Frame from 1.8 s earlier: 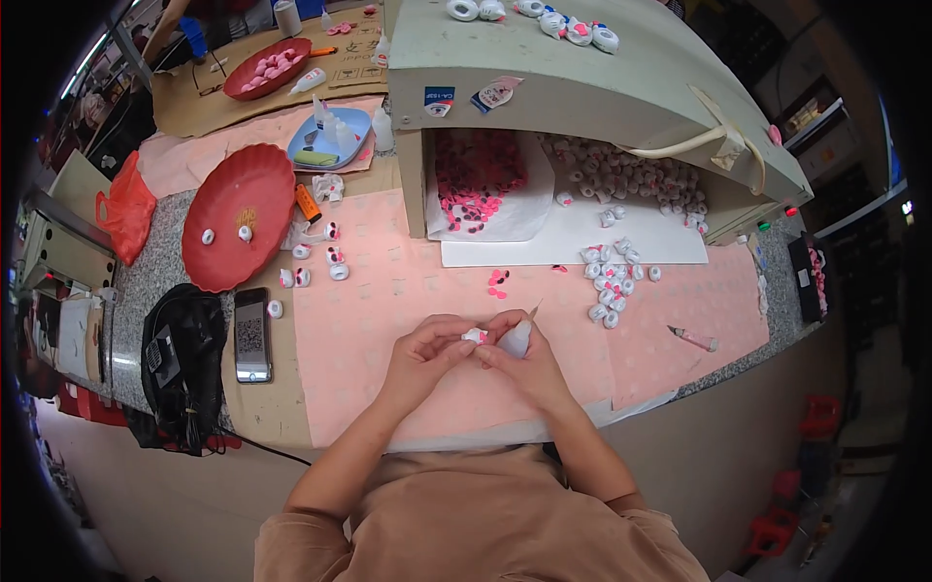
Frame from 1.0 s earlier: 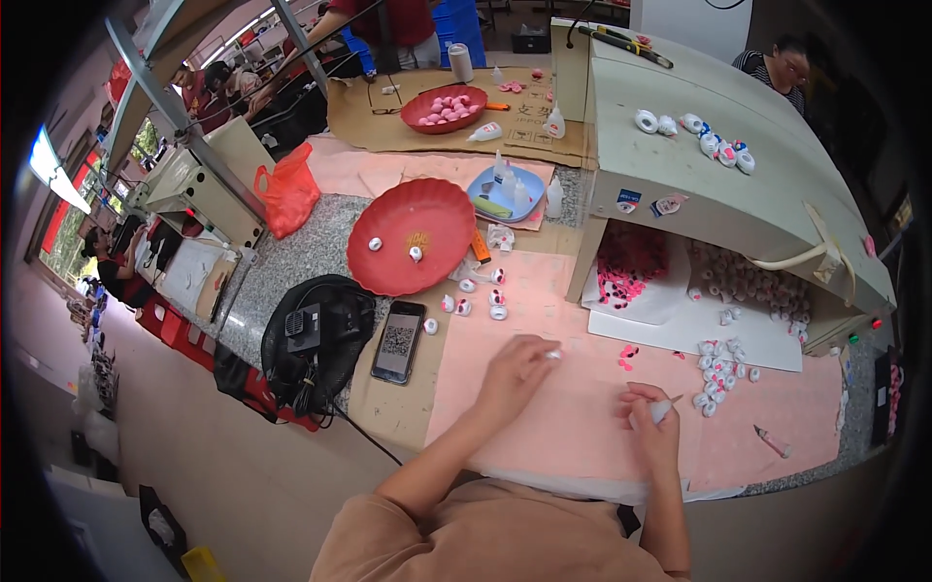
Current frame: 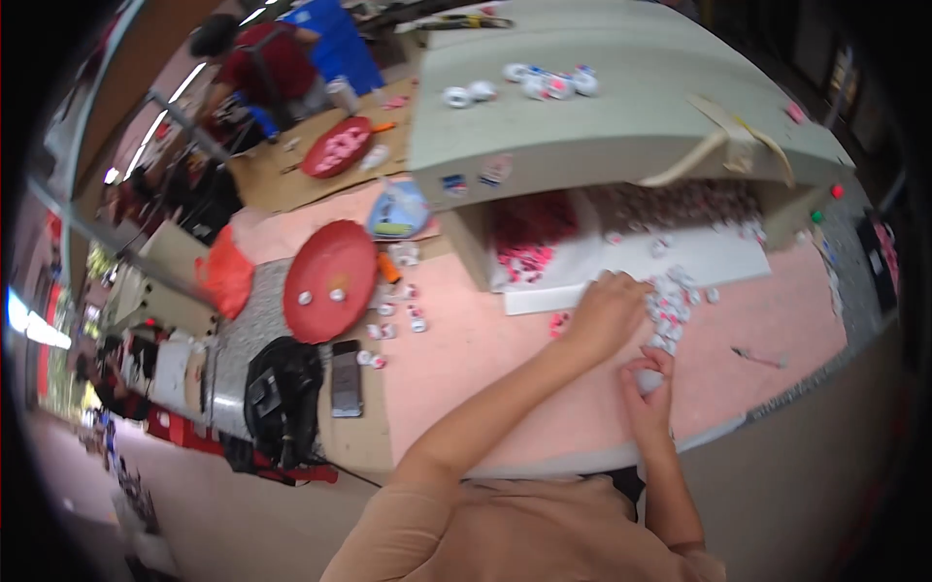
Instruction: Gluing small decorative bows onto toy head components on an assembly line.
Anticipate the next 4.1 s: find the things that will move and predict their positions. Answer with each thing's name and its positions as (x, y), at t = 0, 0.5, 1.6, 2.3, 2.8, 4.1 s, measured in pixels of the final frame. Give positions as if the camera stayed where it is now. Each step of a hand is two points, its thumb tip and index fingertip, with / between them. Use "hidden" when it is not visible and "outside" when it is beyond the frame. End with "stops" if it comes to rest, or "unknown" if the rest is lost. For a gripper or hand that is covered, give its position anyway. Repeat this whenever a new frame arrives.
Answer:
small translucent glue bottle: (650, 380) (654, 369) (588, 374) (580, 383) (578, 383) (586, 381)
white toy head: hidden (650, 284) (515, 363) (524, 367) stops
left hand: (642, 310)/(652, 291) (643, 312)/(653, 305) (518, 374)/(515, 353) (525, 379)/(519, 359) stops
right hand: (629, 374)/(646, 352) (634, 365)/(646, 352) (582, 377)/(591, 367) (569, 385)/(582, 376) (569, 385)/(580, 376) (575, 380)/(586, 376)

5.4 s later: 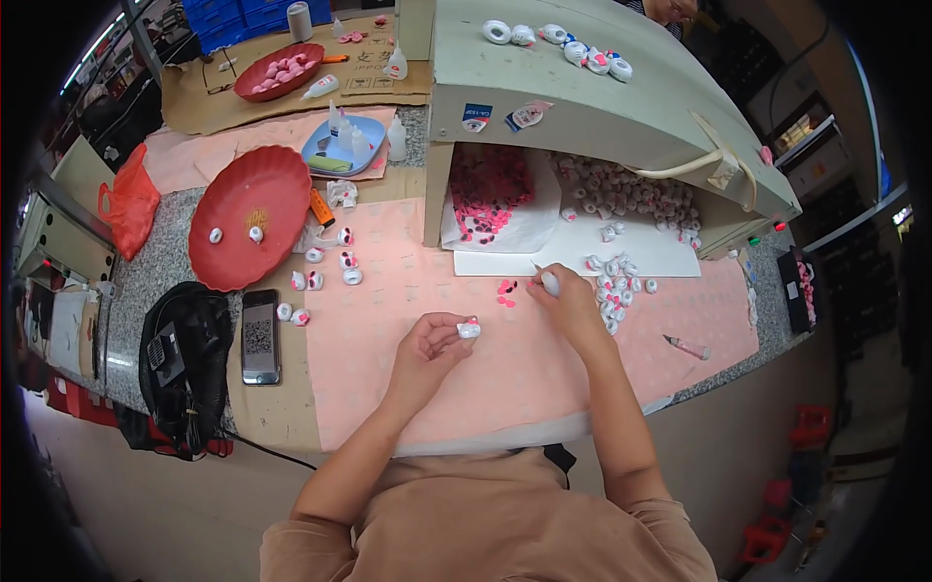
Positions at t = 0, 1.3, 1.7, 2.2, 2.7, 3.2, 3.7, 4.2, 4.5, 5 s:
small translucent glue bottle: (549, 282) (531, 344) (528, 341) (519, 343) (511, 346) (652, 339) (601, 343) (542, 346) (537, 356) (530, 359)
white toy head: (469, 329) (478, 335) (479, 338) (478, 339) (475, 340) (327, 285) stops
white toy head: (598, 321) (598, 321) (598, 321) (598, 321) (598, 321) (598, 321) (545, 310) (471, 334) stops
left hand: (467, 345)/(461, 323) (471, 347)/(477, 320) (473, 351)/(480, 322) (473, 349)/(479, 328) (462, 344)/(472, 328) (467, 306)/(469, 277) (547, 327)/(553, 306) (472, 349)/(473, 317) unknown
right hand: (535, 289)/(545, 282) (500, 349)/(499, 344) (496, 348)/(499, 346) (489, 350)/(496, 338) (479, 349)/(480, 335) (639, 316)/(641, 307) (583, 337)/(594, 325) (530, 347)/(538, 337) (526, 357)/(538, 348) (519, 359)/(532, 352)

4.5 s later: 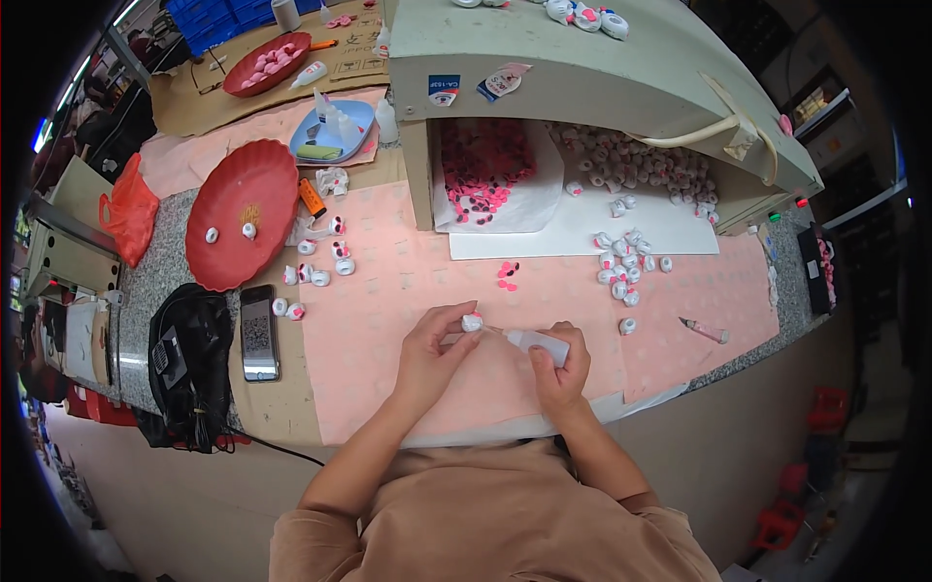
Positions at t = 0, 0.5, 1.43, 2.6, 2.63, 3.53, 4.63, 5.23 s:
small translucent glue bottle: (540, 345) (533, 348) (542, 344) (551, 304) (546, 308) (531, 328) (611, 347) (616, 342)
white toy head: (471, 323) (472, 324) (471, 321) (479, 316) (478, 318) (484, 334) hidden (328, 327)
small pink bow: hidden hidden hidden (501, 314) (499, 314) (488, 337) hidden (330, 330)
right hand: (528, 346)/(542, 336) (521, 349)/(535, 341) (531, 343)/(541, 338) (516, 311)/(520, 307) (511, 317)/(515, 311) (499, 343)/(502, 336) (588, 337)/(596, 323) (614, 347)/(614, 334)

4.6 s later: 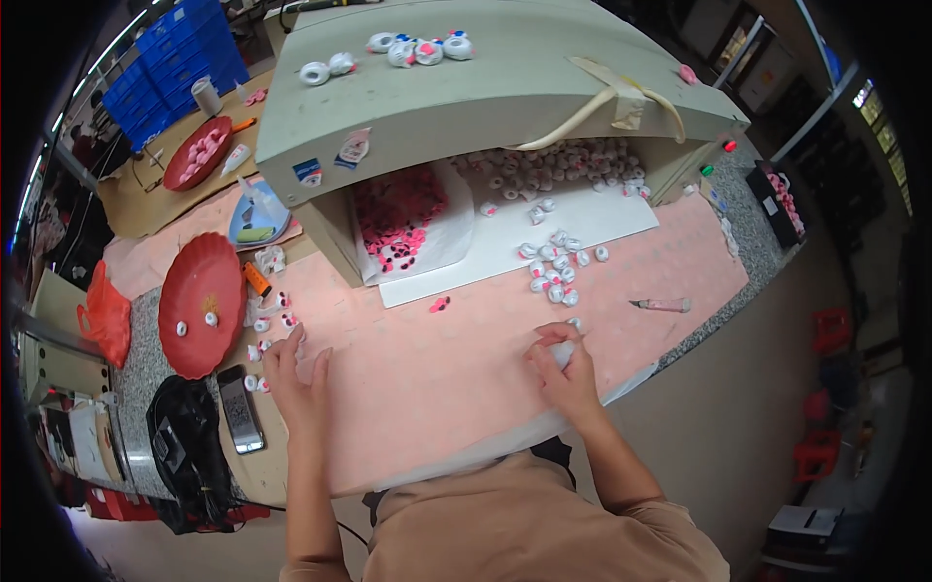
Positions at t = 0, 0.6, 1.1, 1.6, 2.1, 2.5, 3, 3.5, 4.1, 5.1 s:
small translucent glue bottle: (561, 352) (563, 346) (483, 370) (480, 372) (482, 377) (484, 375) (484, 374) (487, 372) (460, 300) (469, 347)
white toy head: hidden (516, 300) (419, 358) (421, 362) (422, 363) (425, 362) (424, 362) (424, 361) (402, 345) (430, 363)
small pink bow: (443, 303) (443, 303) (443, 303) (443, 303) (443, 303) (443, 303) (443, 303) (443, 303) hidden (434, 368)
left hand: (321, 356)/(300, 331) (515, 312)/(521, 288) (422, 370)/(417, 343) (424, 373)/(422, 345) stops
right hand: (535, 348)/(541, 333) (562, 352)/(560, 339) (471, 375)/(483, 360) (468, 379)/(480, 361) (464, 384)/(476, 369) (470, 378)/(480, 365) (469, 378)/(481, 365) (473, 374)/(485, 362) (458, 307)/(462, 292) (444, 370)/(446, 365)

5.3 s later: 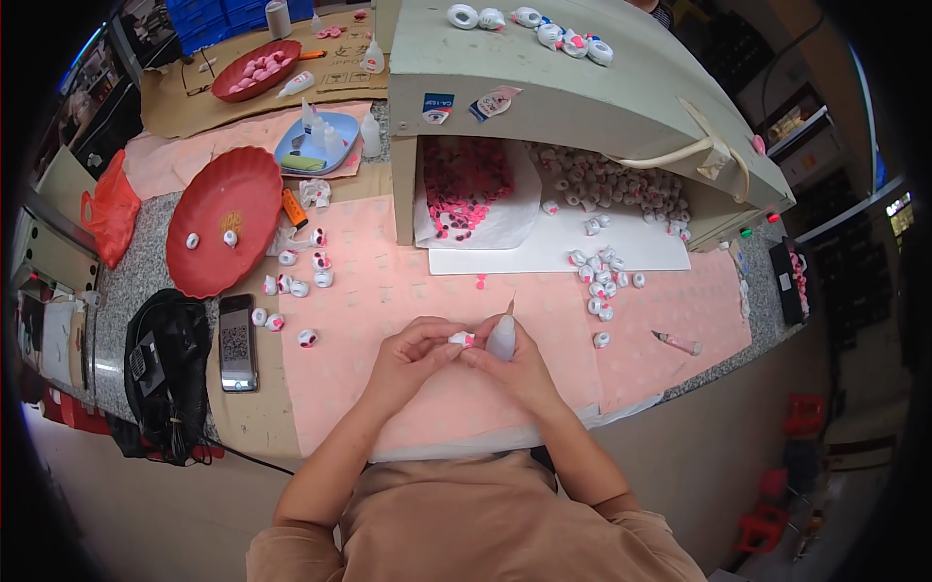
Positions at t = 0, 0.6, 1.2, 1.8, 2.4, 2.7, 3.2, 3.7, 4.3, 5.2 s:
small translucent glue bottle: (502, 336) (514, 342) (631, 343) (513, 341) (524, 352) (520, 353) (520, 354) (519, 354) (516, 349) (489, 299)
white toy head: (462, 339) (431, 327) (317, 297) stops
white toy head: (601, 339) (601, 339) (539, 334) (454, 325) (452, 328) (454, 329) (455, 328) (455, 327) (450, 325) (427, 307)
small pink bow: (469, 340) (439, 328) (315, 302) stops
small pink bow: (481, 281) (481, 281) (481, 281) (481, 281) (481, 281) (481, 281) (481, 281) (481, 281) (481, 281) (482, 309)
left hand: (452, 350)/(460, 329) (418, 334)/(420, 313) (595, 347)/(607, 328) (460, 342)/(459, 310) (452, 339)/(452, 314) (454, 344)/(454, 318) (454, 343)/(454, 319) (454, 344)/(452, 318) (449, 340)/(446, 315) (428, 322)/(424, 293)
right hand: (469, 351)/(475, 342) (495, 349)/(487, 334) (632, 335)/(620, 319) (512, 346)/(511, 332) (510, 353)/(523, 344) (506, 354)/(519, 346) (505, 355)/(519, 346) (506, 355)/(520, 346) (506, 347)/(518, 342) (476, 298)/(484, 293)

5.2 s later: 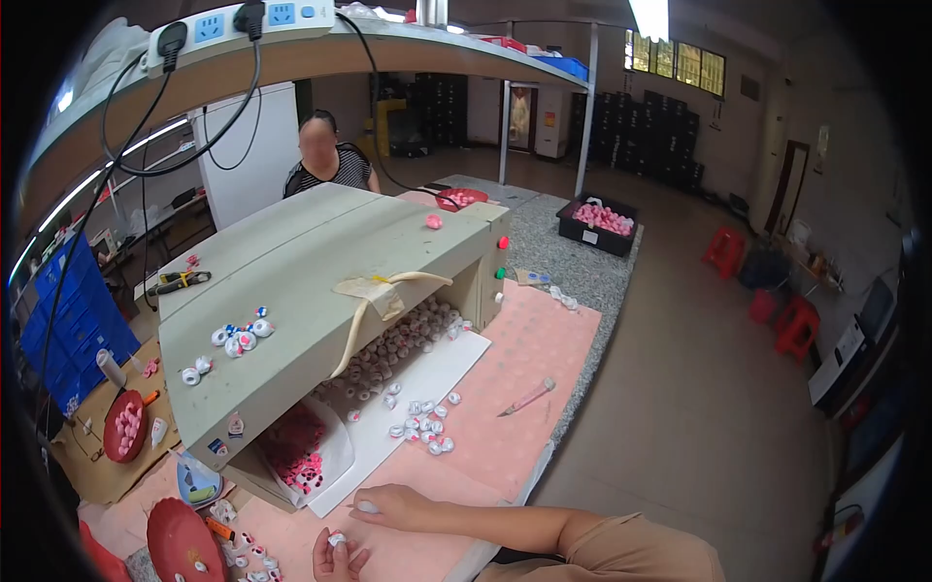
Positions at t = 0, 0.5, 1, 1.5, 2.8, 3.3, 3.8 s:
small translucent glue bottle: (367, 506) (398, 502) (399, 517) (398, 521) (500, 448) (454, 399) hidden
white toy head: (336, 540) (361, 539) (371, 540) (369, 541) hidden hidden hidden
small pink bow: (362, 518) (369, 528) (374, 541) (373, 538) hidden hidden hidden
left hand: (343, 548)/(329, 533) (363, 545)/(350, 533) (376, 549)/(363, 531) (373, 550)/(362, 534) outside/(528, 573) (395, 410)/(372, 387) (347, 374)/(338, 371)
right hand: (358, 513)/(362, 505) (376, 525)/(374, 523) (385, 536)/(386, 536) (384, 542)/(384, 536) (477, 451)/(474, 440) (439, 399)/(439, 395) (382, 355)/(378, 343)

